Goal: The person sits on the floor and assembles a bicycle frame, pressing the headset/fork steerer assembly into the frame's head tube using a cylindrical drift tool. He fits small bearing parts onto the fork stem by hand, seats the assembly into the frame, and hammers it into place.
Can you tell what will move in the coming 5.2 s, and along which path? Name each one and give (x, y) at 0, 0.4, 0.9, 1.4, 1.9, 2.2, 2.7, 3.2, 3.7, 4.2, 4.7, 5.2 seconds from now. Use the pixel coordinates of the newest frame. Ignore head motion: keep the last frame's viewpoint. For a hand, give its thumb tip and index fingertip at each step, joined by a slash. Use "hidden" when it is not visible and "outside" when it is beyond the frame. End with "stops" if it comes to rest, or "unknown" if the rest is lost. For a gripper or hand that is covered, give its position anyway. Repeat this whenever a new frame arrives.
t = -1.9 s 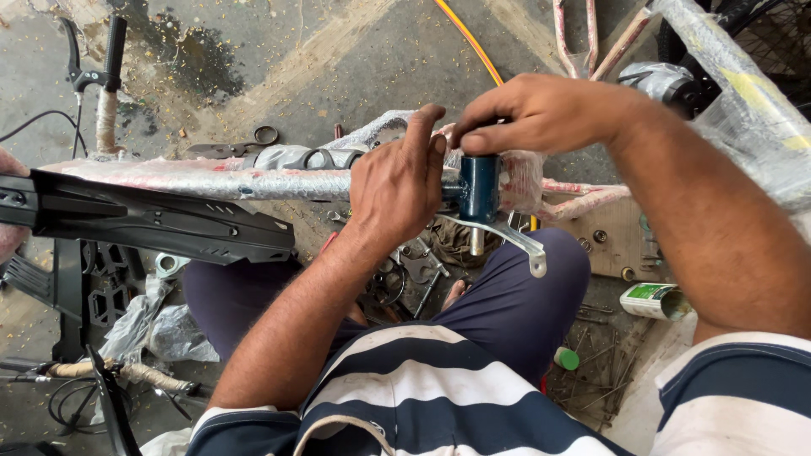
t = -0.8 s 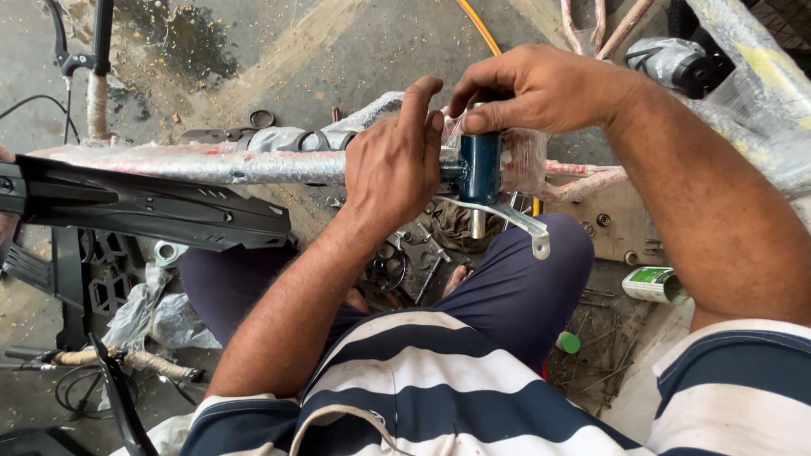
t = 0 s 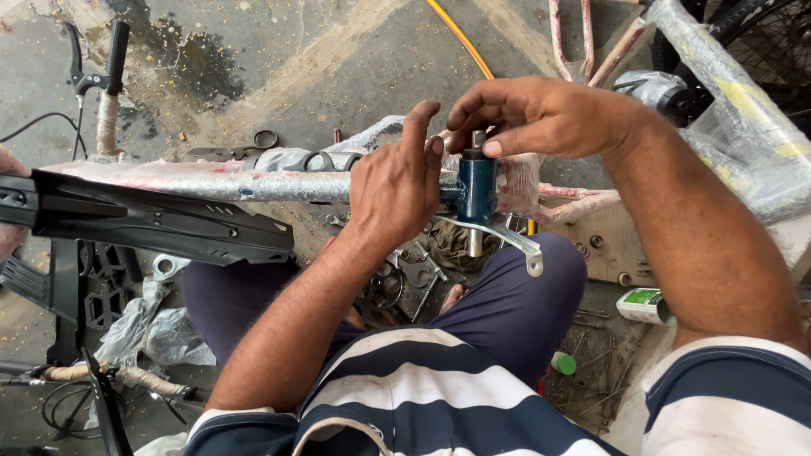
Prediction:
right hand: (477, 153)/(445, 128) (477, 150)/(451, 126) (469, 149)/(458, 124) (460, 157)/(484, 143) (455, 149)/(477, 151) (474, 150)/(458, 148) (471, 149)/(452, 143) (474, 153)/(449, 145) (474, 152)/(449, 144) (464, 137)/(449, 138) (463, 145)/(448, 145) (462, 145)/(450, 149)

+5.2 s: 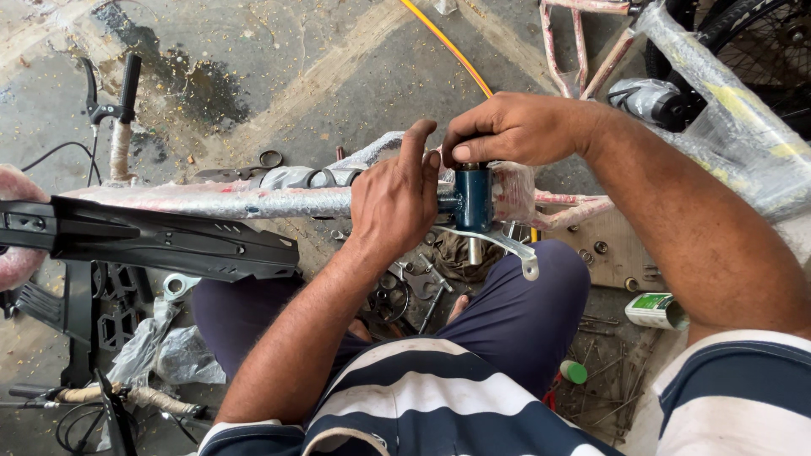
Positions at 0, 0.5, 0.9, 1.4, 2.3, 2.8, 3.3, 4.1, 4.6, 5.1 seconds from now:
plastic-wrapped bicycle frame: (324, 198) (323, 198) (325, 199) (327, 200) (341, 199) (346, 207) (351, 225) (352, 217) (343, 218) (342, 213)
black bearing cup with ball bearings: (471, 161) (473, 163) (472, 158) (469, 149) (476, 178) hidden hidden hidden hidden hidden
silver-tipped bottom bracket spindle: (473, 203) (473, 203) (473, 203) (473, 203) (473, 203) (486, 208) (492, 236) (484, 226) (480, 221) (478, 217)
left hand: (435, 156)/(426, 122) (431, 157)/(425, 123) (433, 161)/(428, 125) (433, 166)/(427, 129) (443, 222)/(447, 165) (491, 190)/(478, 185) (510, 217)/(493, 210) (500, 206)/(474, 203) (491, 197)/(470, 193) (470, 208)/(488, 191)
right hand: (456, 159)/(446, 162) (438, 168)/(447, 168) (438, 148)/(440, 166) (443, 107)/(453, 168) (455, 136)/(468, 211) (460, 120)/(449, 211) (472, 139)/(451, 218) (466, 141)/(465, 226) (475, 136)/(490, 215) (482, 142)/(463, 216)

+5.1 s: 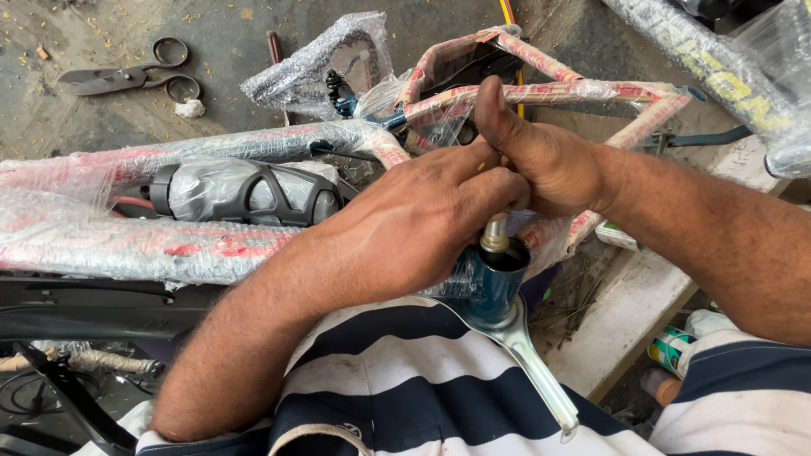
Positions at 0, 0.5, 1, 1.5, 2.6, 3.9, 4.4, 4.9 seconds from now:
plastic-wrapped bicycle frame: (285, 234) (290, 234) (261, 241) (320, 213) (299, 166) hidden hidden (276, 114)
black bearing cup with ball bearings: hidden (491, 131) (500, 83) (506, 28) outside (526, 212) (509, 213) (463, 213)
silver-tipped bottom bracket spindle: (495, 241) (494, 238) (494, 243) (465, 199) (448, 144) hidden hidden hidden
left hand: (483, 222)/(512, 199) (476, 218)/(519, 189) (501, 218)/(502, 190) (496, 127)/(470, 124) (445, 19)/(433, 33) unknown
right hand: (501, 94)/(461, 200) (548, 41)/(457, 140) outside/(469, 71) outside outside (568, 188)/(530, 195) (553, 190)/(512, 198) (510, 182)/(457, 198)

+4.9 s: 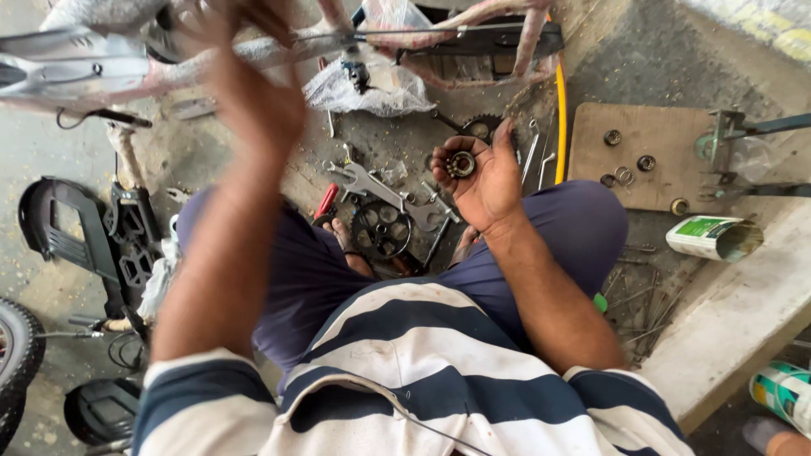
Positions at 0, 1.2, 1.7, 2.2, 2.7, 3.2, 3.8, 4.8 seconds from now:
plastic-wrapped bicycle frame: (253, 48) (98, 142) (98, 142) (98, 142) (98, 142) hidden hidden hidden
black bearing cup with ball bearings: (461, 163) (407, 220) (401, 219) (391, 213) (392, 204) (391, 204) (395, 211) (401, 212)
left hand: (343, 87)/(334, 37) (405, 237)/(402, 207) (397, 235)/(395, 210) (400, 226)/(388, 206) (399, 220)/(394, 191) (396, 218)/(389, 192) (400, 222)/(391, 198) (401, 226)/(399, 200)
right hand: (513, 125)/(454, 147) (417, 229)/(415, 218) (407, 221)/(407, 211) (431, 218)/(423, 209) (432, 221)/(425, 214) (428, 210)/(419, 201) (413, 215)/(410, 206) (422, 213)/(423, 201)

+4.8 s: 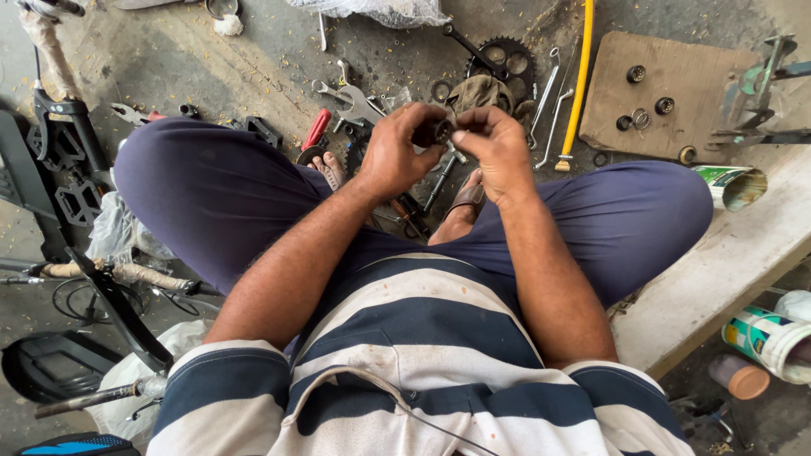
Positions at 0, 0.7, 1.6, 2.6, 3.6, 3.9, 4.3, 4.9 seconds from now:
black bearing cup with ball bearings: (437, 130) (436, 133) (436, 128) (437, 136) (441, 132) (444, 129) (463, 132) hidden
left hand: (438, 147)/(440, 114) (437, 150)/(442, 115) (438, 148)/(443, 113) (439, 154)/(446, 122) (439, 153)/(452, 117) (440, 149)/(441, 105) (437, 123)/(437, 95) (422, 93)/(421, 94)
right hand: (460, 134)/(462, 119) (455, 136)/(457, 127) (469, 125)/(466, 120) (460, 138)/(457, 126) (483, 126)/(470, 121) (466, 143)/(464, 112) (457, 146)/(473, 113) (738, 137)/(750, 125)

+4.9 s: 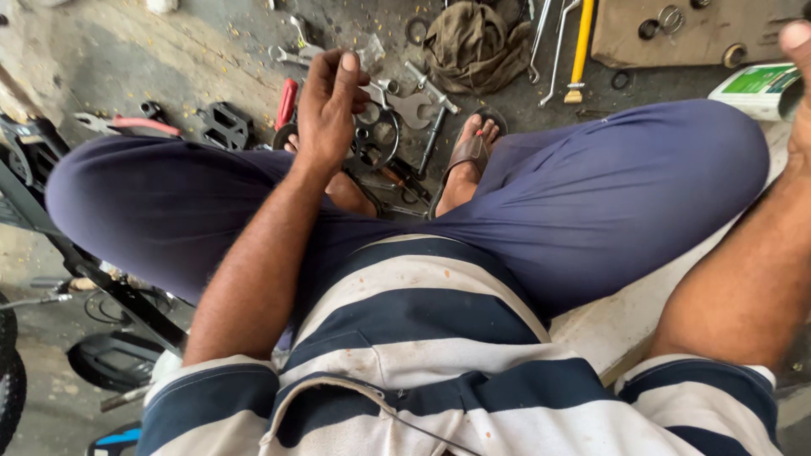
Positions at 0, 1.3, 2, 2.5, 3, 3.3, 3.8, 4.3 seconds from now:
dark steel axle spindle: hidden hidden hidden hidden hidden hidden (413, 194) (379, 73)
dirty olive rag: (474, 48) (474, 48) (474, 48) (494, 53) (507, 80) stops
left hand: (348, 61)/(354, 58) (275, 25)/(289, 36) unknown
right hand: (769, 46)/(789, 25) (574, 22)/outside (460, 86)/(438, 56) (466, 91)/(478, 67) (506, 125)/(516, 101) (509, 135)/(517, 111) (635, 94)/(662, 62) (465, 67)/(473, 14)

